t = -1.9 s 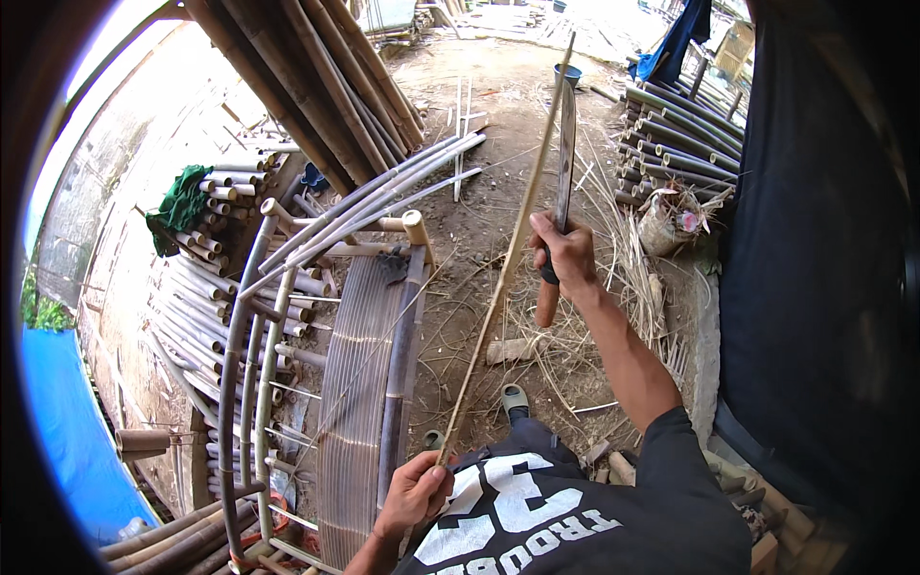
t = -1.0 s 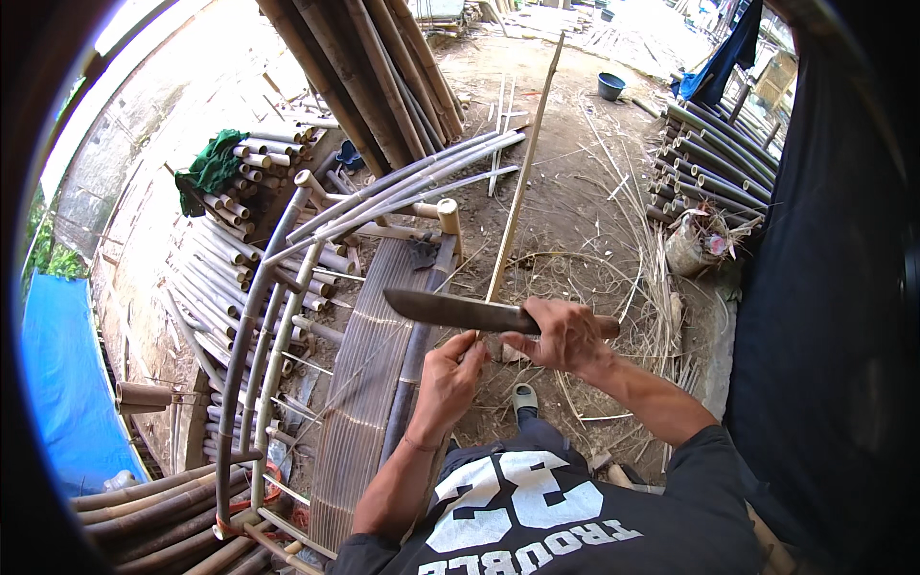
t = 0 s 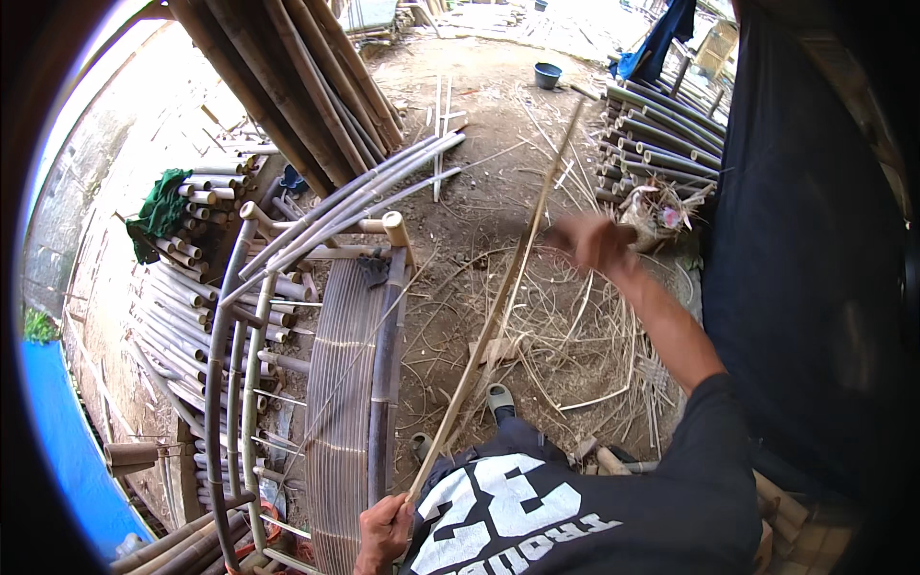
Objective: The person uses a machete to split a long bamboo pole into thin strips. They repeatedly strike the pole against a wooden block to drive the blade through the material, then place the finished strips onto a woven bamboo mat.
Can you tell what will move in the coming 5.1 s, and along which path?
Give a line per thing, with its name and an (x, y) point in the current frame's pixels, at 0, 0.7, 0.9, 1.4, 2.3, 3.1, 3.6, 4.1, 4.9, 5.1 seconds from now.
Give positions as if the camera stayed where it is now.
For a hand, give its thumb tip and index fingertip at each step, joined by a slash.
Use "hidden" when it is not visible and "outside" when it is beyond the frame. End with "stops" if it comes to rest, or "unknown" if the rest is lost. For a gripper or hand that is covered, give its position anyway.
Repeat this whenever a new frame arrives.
machete with wooden handle: (546, 234) (450, 331) (490, 264) (575, 180) (522, 221) (449, 324) (479, 274) (567, 168) (441, 374) (463, 310)
long shaved bamboo strip: (503, 295) (448, 277) (470, 280) (514, 288) (488, 297) (440, 280) (460, 292) (511, 281) (454, 277) (465, 287)
left hand: (407, 504)/(410, 499) (431, 381)/(444, 370) (438, 420)/(452, 408) (407, 516)/(421, 509) (440, 437)/(453, 415) (432, 411)/(427, 388) (443, 428)/(441, 404) (421, 499)/(420, 486) (433, 381)/(442, 362) (442, 394)/(449, 370)
right hand: (566, 218)/(575, 222) (459, 353)/(490, 334) (503, 294)/(526, 289) (586, 209)/(601, 218) (492, 246)/(492, 262) (459, 352)/(489, 338) (479, 316)/(506, 310) (582, 195)/(598, 212) (462, 369)/(483, 348) (477, 343)/(498, 336)

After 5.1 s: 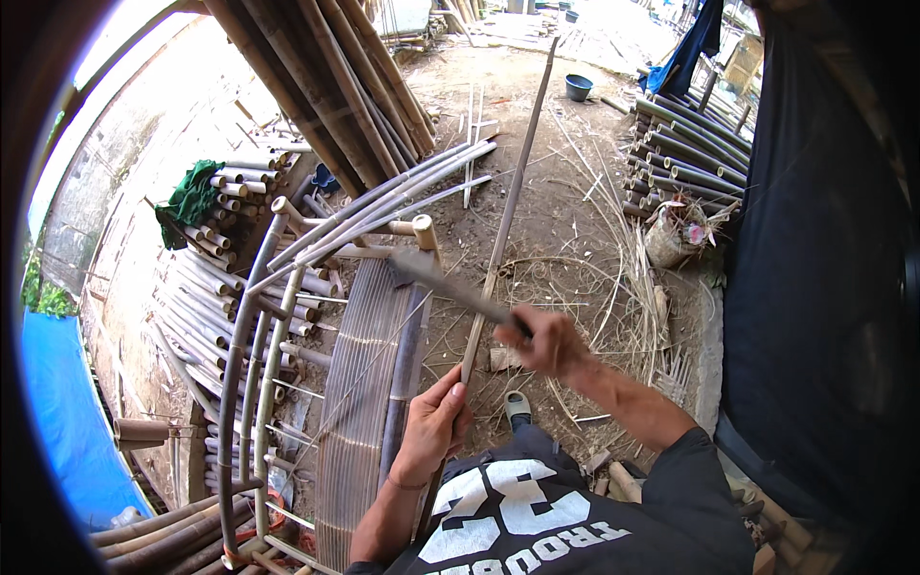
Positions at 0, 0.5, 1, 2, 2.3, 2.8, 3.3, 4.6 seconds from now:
machete with wooden handle: (486, 308) (524, 242) (601, 194) (523, 265) (545, 240) (510, 302) (518, 268) (514, 261)
long shaved bamboo strip: (489, 285) (507, 294) (540, 299) (493, 299) (504, 301) (486, 328) (498, 316) (489, 317)
left hand: (461, 386)/(469, 364) (465, 419)/(476, 396) (434, 495)/(446, 484) (462, 400)/(466, 370) (459, 425)/(465, 397) (451, 440)/(456, 412) (452, 450)/(459, 420) (453, 426)/(452, 401)
right hand: (497, 339)/(518, 335) (537, 276)/(551, 278) (599, 203)/(579, 220) (528, 283)/(539, 272) (549, 267)/(559, 263) (536, 302)/(552, 292) (544, 294)/(553, 293) (526, 298)/(551, 293)

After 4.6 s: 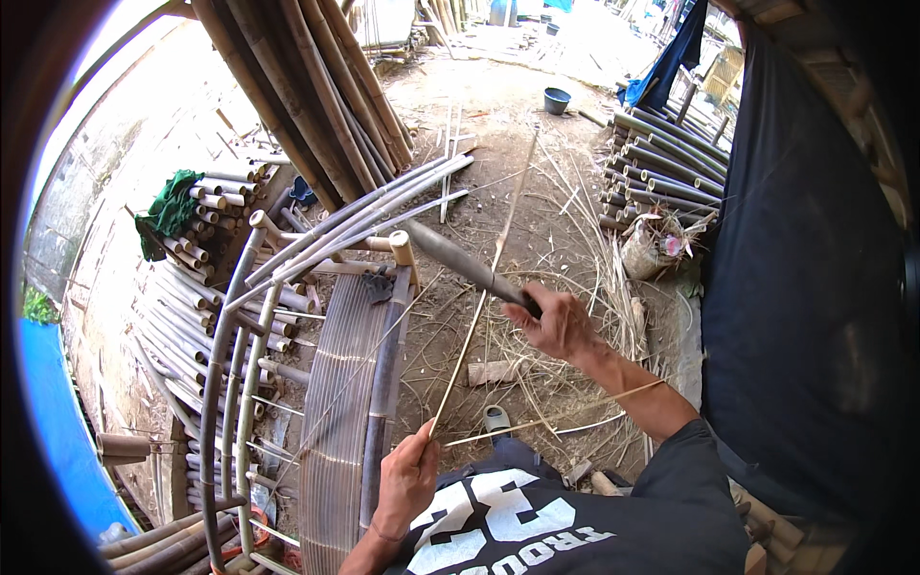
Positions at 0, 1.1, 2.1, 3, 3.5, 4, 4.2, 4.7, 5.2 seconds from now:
machete with wooden handle: (493, 282) (573, 215) (475, 258) (466, 273) (487, 257) (438, 379) (460, 291) (541, 188) (501, 206)
long shaved bamboo strip: (469, 338) (514, 349) (450, 352) (452, 363) (457, 363) (437, 355) (444, 364) (460, 386) (450, 375)
left hand: (436, 445)/(434, 421) (434, 501)/(446, 485) (431, 430)/(435, 399) (425, 418)/(448, 395) (429, 435)/(454, 412) (420, 408)/(443, 397) (433, 415)/(453, 405) (432, 469)/(455, 463) (424, 472)/(438, 474)
right hand: (506, 319)/(530, 313) (556, 227)/(550, 242) (484, 292)/(502, 291) (471, 329)/(502, 317) (505, 276)/(527, 267) (452, 398)/(477, 365) (471, 320)/(498, 311) (546, 214)/(556, 229) (507, 226)/(518, 242)

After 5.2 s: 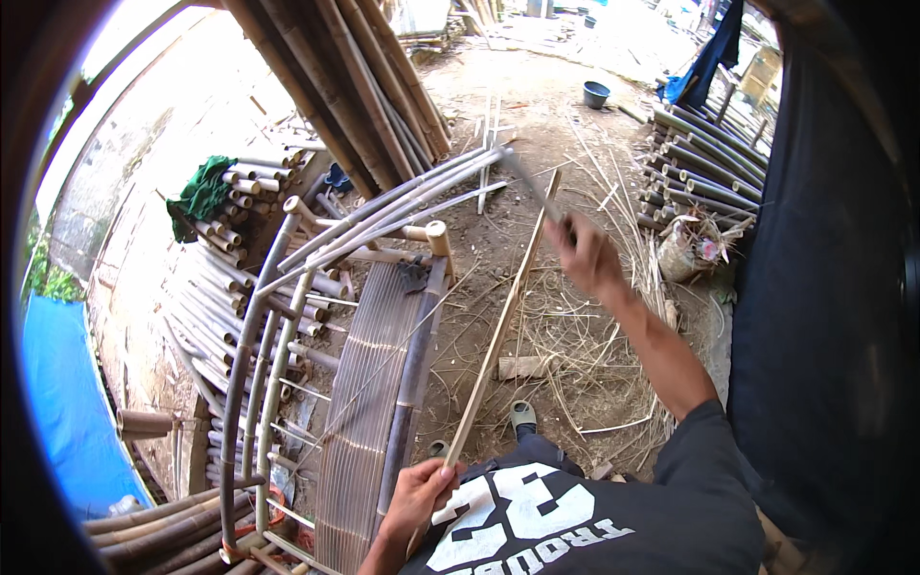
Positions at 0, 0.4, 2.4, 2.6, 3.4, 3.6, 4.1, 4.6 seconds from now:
machete with wooden handle: (548, 206) (516, 273) hidden hidden (370, 319) (349, 317) (396, 312) (447, 321)
long shaved bamboo strip: (486, 374) (491, 377) (285, 363) (265, 364) (326, 401) (327, 407) (304, 424) (304, 424)
thin grey bamboo strip: (374, 371) (374, 371) (374, 371) (374, 371) (374, 371) (374, 371) (330, 376) (327, 358)
left hand: (450, 468)/(464, 471) (472, 449)/(483, 458) (285, 352)/(298, 371) (258, 347)/(278, 369) (285, 462)/(285, 469) (294, 453)/(291, 451) (310, 393)/(311, 399) (307, 370)/(307, 375)
right hand: (554, 227)/(563, 243) (528, 295)/(548, 301) unknown

